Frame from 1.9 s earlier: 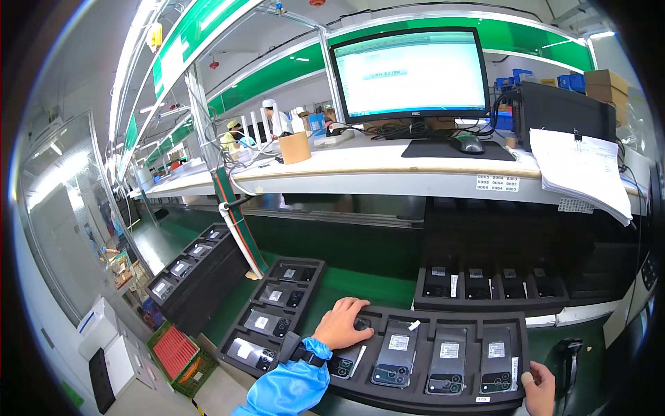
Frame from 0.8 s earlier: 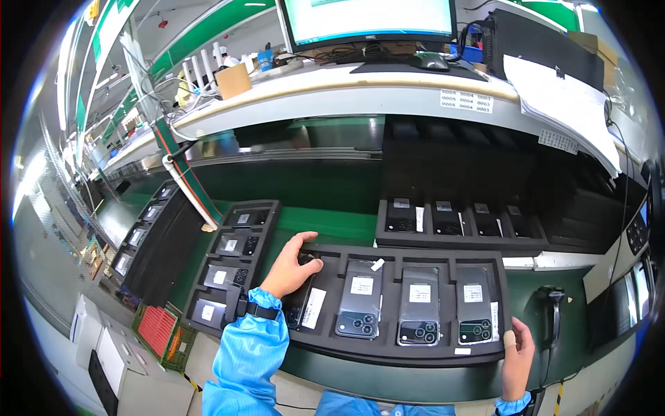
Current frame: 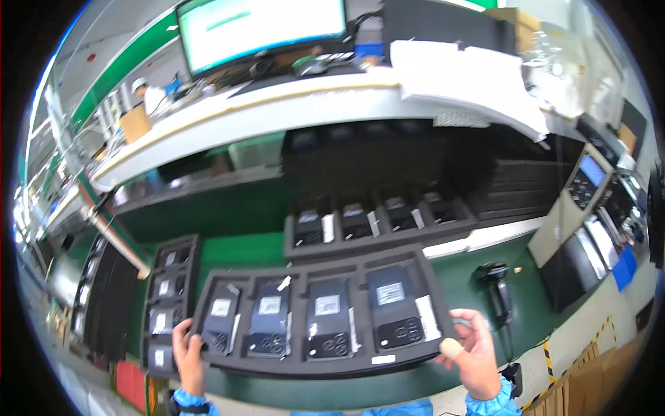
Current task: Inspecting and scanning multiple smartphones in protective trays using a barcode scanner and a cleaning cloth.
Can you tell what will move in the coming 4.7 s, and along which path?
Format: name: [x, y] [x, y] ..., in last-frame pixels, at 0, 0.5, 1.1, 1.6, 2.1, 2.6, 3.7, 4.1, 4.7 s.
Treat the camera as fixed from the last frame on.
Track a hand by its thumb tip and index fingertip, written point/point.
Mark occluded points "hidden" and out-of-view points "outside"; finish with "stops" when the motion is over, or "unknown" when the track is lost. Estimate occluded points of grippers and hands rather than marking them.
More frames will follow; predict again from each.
black foam tray with four phones: [309, 315] [378, 214] stops
left hand: [197, 338]/[192, 321] [307, 239]/[298, 228] [319, 251]/[302, 230] [311, 251]/[286, 224] outside outside outside outside outside
right hand: [442, 345]/[453, 313] [477, 209]/[476, 200] [469, 231]/[481, 199] [486, 317]/[505, 288] [481, 336]/[485, 322] outside outside/[356, 411] outside/[356, 415] [372, 400]/[365, 400]

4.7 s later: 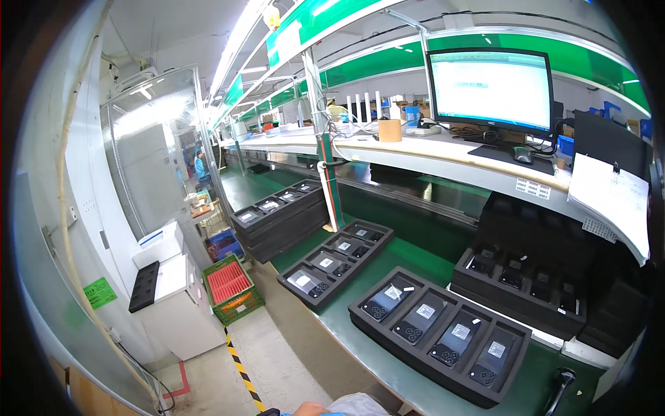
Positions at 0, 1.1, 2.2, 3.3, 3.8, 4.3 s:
white tissue: hidden hidden [412, 310] [465, 291] [479, 290] [479, 286]
left hand: [322, 412]/[326, 411] [331, 404]/[337, 403] [413, 310]/[415, 294] [466, 285]/[473, 280] [467, 301]/[481, 277] [461, 283]/[465, 272]
right hand: outside outside [443, 356]/[442, 350] [460, 317]/[470, 308] [473, 309]/[476, 310] [499, 304]/[499, 306]

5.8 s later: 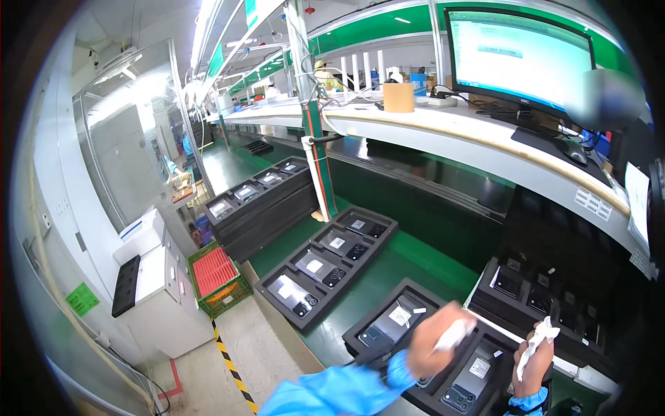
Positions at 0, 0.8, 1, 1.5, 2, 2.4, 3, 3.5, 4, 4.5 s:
white tissue: [536, 341] [504, 344] [511, 346] [502, 351] [496, 353] outside hidden hidden hidden hidden
left hand: [452, 350]/[463, 339] outside outside outside outside outside unknown
right hand: [542, 330]/[537, 326] [519, 323]/[509, 326] [519, 324]/[510, 326] [510, 330]/[497, 332] [516, 345]/[502, 333] outside unknown

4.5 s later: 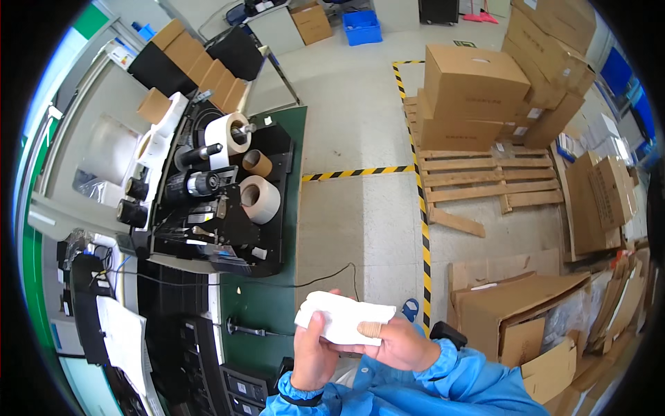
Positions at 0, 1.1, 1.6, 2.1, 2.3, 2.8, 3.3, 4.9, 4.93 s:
white tissue: [343, 318] hidden hidden outside outside hidden hidden hidden hidden

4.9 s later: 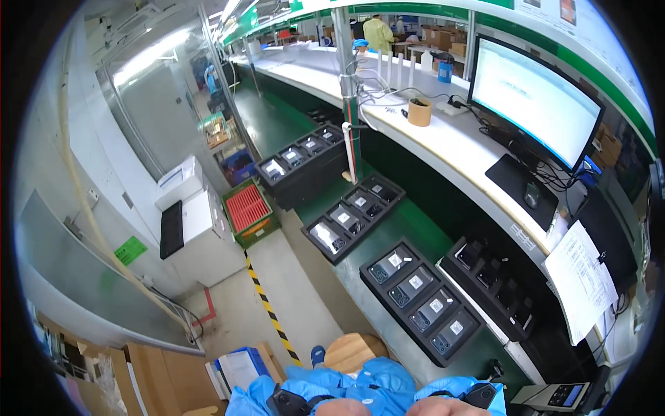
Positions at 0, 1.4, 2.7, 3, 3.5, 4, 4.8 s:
white tissue: hidden hidden hidden [378, 307] hidden hidden [399, 286]
black plastic bag: hidden hidden hidden hidden [428, 113] [427, 114] [395, 162]
left hand: outside [292, 353]/[293, 340] [330, 339]/[333, 331] [336, 260]/[341, 256] [425, 103]/[422, 98] [423, 111]/[420, 107] [376, 153]/[387, 155]
right hand: outside outside outside [378, 307]/[382, 294] [382, 357]/[379, 356] [379, 350]/[378, 347] [404, 287]/[403, 279]

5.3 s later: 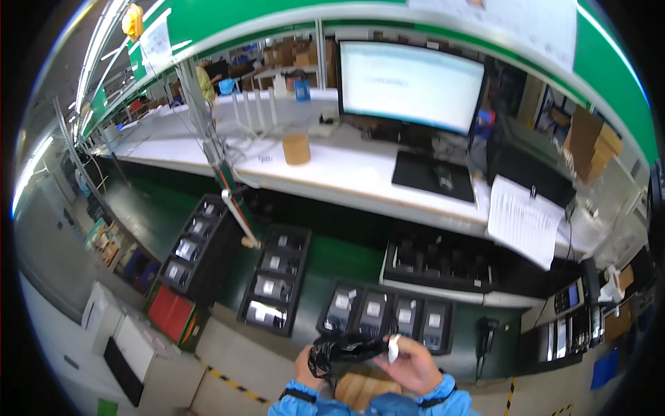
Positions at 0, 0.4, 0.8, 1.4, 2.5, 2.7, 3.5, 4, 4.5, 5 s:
white tissue: [393, 347] [439, 374] [457, 383] hidden hidden hidden hidden hidden hidden hidden
black plastic bag: [343, 352] [414, 384] [417, 387] [384, 368] [357, 399] [358, 377] [381, 363] [378, 395] [340, 373] [317, 189]
left hand: [312, 350]/[318, 344] [418, 409]/[383, 379] [369, 398]/[369, 398] [398, 395]/[398, 385] [362, 397]/[361, 382] [357, 395]/[327, 359] [372, 383]/[375, 384] [373, 391]/[381, 386] [335, 372]/[342, 363] [273, 303]/[283, 290]
right hand: [398, 343]/[388, 340] [445, 365]/[432, 365] [461, 379]/[454, 378] [381, 378]/[375, 375] [331, 381]/[327, 368] [340, 369]/[338, 357] [373, 359]/[368, 358] [379, 389]/[375, 394] [342, 387]/[334, 366] [311, 195]/[323, 185]

